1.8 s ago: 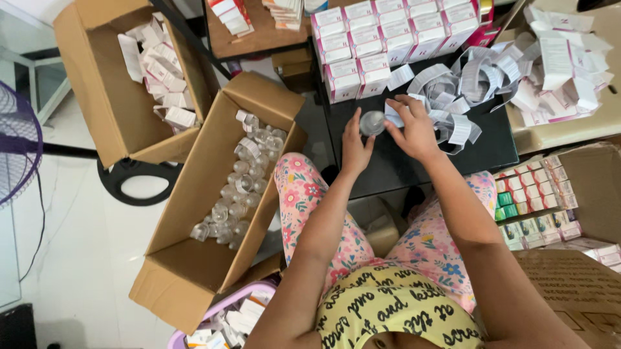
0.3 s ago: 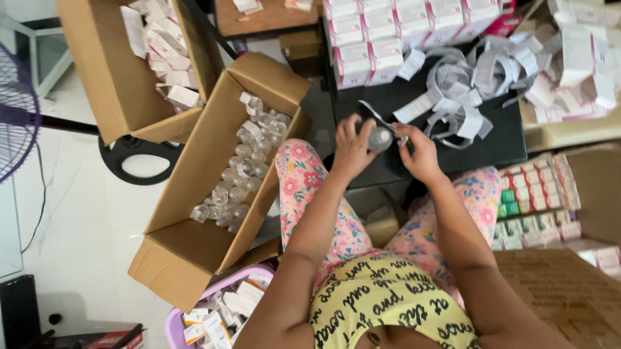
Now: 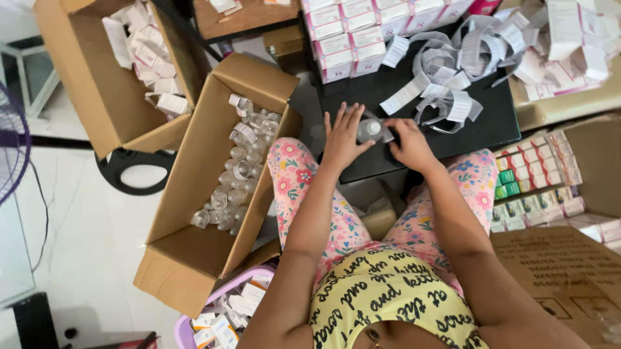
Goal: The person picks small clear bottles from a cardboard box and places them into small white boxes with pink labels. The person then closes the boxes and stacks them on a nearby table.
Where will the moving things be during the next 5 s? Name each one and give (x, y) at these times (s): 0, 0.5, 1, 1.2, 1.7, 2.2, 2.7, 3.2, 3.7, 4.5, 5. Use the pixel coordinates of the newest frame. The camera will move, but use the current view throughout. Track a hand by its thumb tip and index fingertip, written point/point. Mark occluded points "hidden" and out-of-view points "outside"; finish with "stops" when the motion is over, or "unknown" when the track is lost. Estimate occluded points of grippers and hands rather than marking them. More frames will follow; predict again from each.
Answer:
small clear bottle: (369, 130) (378, 125) stops
small white box with pink label: hidden hidden hidden hidden hidden outside (413, 113) (386, 116) (382, 119) (393, 133) (319, 102)
left hand: (372, 143)/(362, 106) (380, 136)/(362, 113) (386, 144)/(356, 112) (380, 132)/(352, 107) (366, 126)/(341, 107) (378, 125)/(344, 101) (394, 145)/(407, 89) (386, 141)/(371, 113) (392, 153)/(395, 137) (408, 161)/(392, 142) (310, 111)/(283, 100)
right hand: (392, 143)/(388, 124) (375, 148)/(391, 115) (523, 95)/(544, 84) (570, 96)/(601, 64) (566, 64)/(572, 38) outside (444, 100)/(440, 82) (447, 119)/(424, 85) (409, 115)/(414, 108) (406, 128)/(408, 104) outside/(606, 327)

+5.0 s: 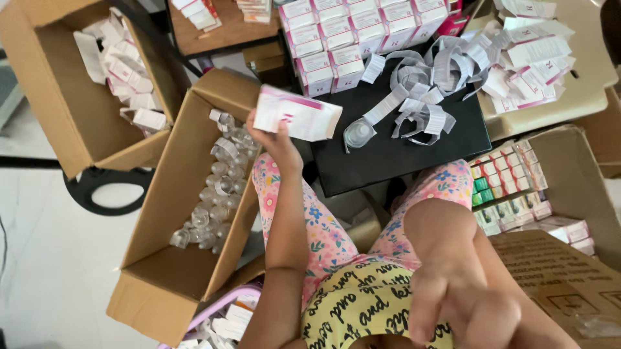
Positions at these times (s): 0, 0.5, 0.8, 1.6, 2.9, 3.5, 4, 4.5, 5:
small clear bottle: (358, 134) (358, 134) (358, 134) (358, 134) (356, 131) (351, 106) (336, 119) (340, 121) (341, 121)
small white box with pink label: (294, 114) (311, 124) (304, 122) (319, 107) (330, 109) (337, 112) (338, 122) (342, 122) (343, 122)
left hand: (285, 123)/(258, 113) (273, 121)/(293, 110) (285, 121)/(307, 114) (299, 117)/(289, 104) (341, 124)/(315, 101) (349, 134)/(320, 97) (348, 139)/(324, 97) (350, 141)/(328, 99) (352, 144)/(333, 100)
right hand: outside/(546, 317) outside/(557, 339) outside/(554, 347) (356, 89)/(351, 84) (347, 145)/(370, 125) (360, 121)/(360, 88) (353, 132)/(336, 105) (355, 137)/(342, 105) (350, 131)/(348, 110)

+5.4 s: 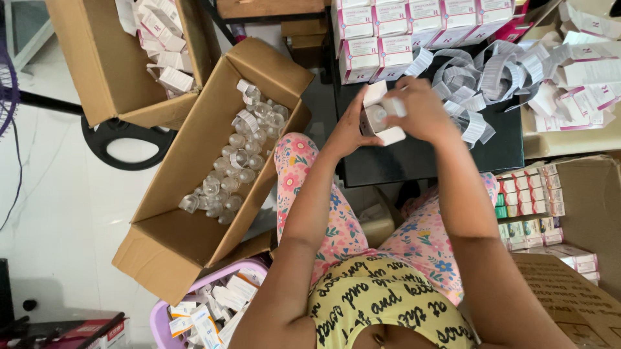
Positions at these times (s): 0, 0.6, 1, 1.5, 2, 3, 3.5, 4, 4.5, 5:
small white box with pink label: (378, 117) (376, 118) (375, 114) (377, 118) (485, 119) (440, 52) (473, 55) (443, 52) (421, 55) (417, 49)
tangle of white label strips: (475, 82) (475, 82) (475, 82) (475, 82) (493, 77) (486, 88) (474, 101) (469, 101) (484, 80) (484, 80)
left hand: (384, 145)/(365, 87) (383, 134)/(365, 103) (376, 130)/(362, 103) (377, 133)/(362, 105) (433, 126)/(429, 72) (389, 81)/(385, 57) (428, 101)/(430, 81) (419, 136)/(422, 124) (367, 88)/(335, 61) (359, 76)/(333, 60)
right hand: (389, 121)/(389, 99) (384, 116)/(389, 110) (369, 126)/(373, 120) (369, 134)/(375, 121) (485, 136)/(507, 126) (450, 73)/(455, 46) (485, 78)/(495, 50) (452, 74)/(458, 51) (421, 67)/(426, 46) (403, 69)/(423, 41)

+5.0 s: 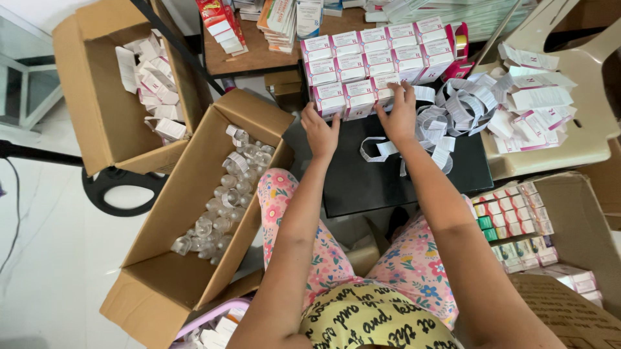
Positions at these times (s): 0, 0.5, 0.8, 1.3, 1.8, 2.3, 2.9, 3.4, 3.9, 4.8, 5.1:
left hand: (337, 115)/(313, 102) (351, 116)/(322, 74) (336, 53)/(321, 32) (349, 45)/(341, 41) (355, 79)/(346, 29) (347, 119)/(347, 69) (348, 116)/(353, 68) (351, 110)/(357, 71) (350, 115)/(334, 76) (348, 132)/(314, 110) (333, 123)/(298, 108)
right hand: (375, 108)/(391, 84) (354, 121)/(357, 69) (357, 118)/(349, 62) (351, 115)/(348, 69) (354, 115)/(351, 70) (350, 117)/(349, 73) (357, 123)/(352, 72) (378, 110)/(392, 83) (381, 123)/(396, 81) (386, 121)/(399, 83) (368, 113)/(378, 91)

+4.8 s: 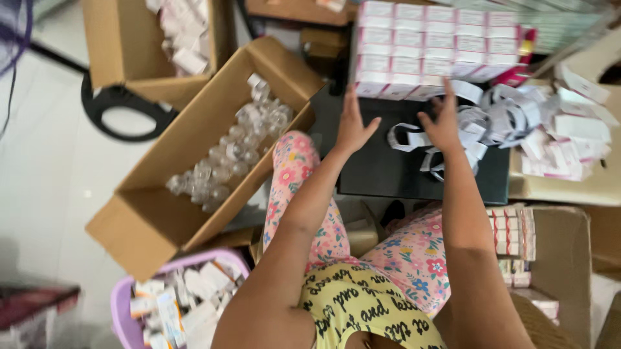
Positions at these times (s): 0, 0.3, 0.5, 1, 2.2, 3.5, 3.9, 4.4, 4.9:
small clear bottle: hidden hidden hidden hidden hidden (361, 154) (368, 136) (363, 136) (363, 136)
small clear bottle: hidden hidden hidden hidden (234, 162) (397, 162) (401, 157) (387, 153) (393, 156)
left hand: (379, 118)/(351, 85) (367, 104)/(335, 78) (322, 91)/(296, 74) (218, 179)/(213, 183) (221, 186)/(206, 179) (357, 154)/(363, 144) (369, 142)/(371, 117) (355, 143)/(337, 109) (365, 144)/(343, 112)
right hand: (421, 116)/(449, 80) (409, 103)/(429, 82) (324, 99)/(326, 81) (237, 162)/(227, 146) (238, 172)/(231, 158) (392, 174)/(400, 153) (387, 162)/(409, 154) (375, 165)/(404, 149) (484, 165)/(500, 164)

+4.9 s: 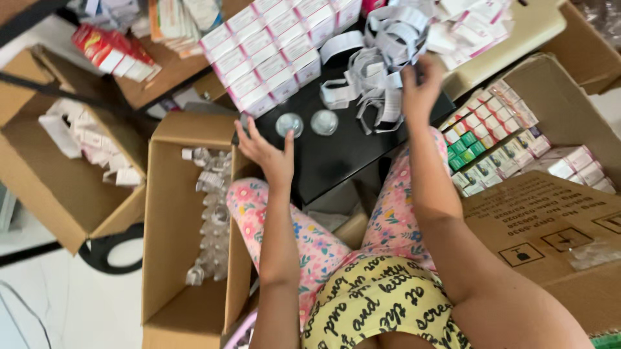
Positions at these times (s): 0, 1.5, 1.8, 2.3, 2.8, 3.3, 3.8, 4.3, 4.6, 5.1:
small white box with pink label: hidden (275, 126) (290, 128) (285, 133) (301, 152) (298, 156) (299, 151) (303, 148) (304, 144) (346, 87)
left hand: (291, 132)/(247, 120) (303, 139)/(234, 123) (311, 142)/(270, 128) (311, 142)/(269, 135) (324, 163)/(281, 128) (310, 181)/(273, 125) (313, 171)/(291, 135) (324, 159)/(290, 135) (326, 157)/(279, 136) (326, 172)/(240, 141)
right hand: (408, 68)/(421, 56) (305, 157)/(307, 125) (313, 145)/(318, 112) (302, 136)/(305, 125) (323, 120)/(315, 113) (327, 125)/(323, 121) (355, 114)/(351, 82) (321, 144)/(324, 134) (316, 158)/(314, 144) (378, 90)/(360, 81)

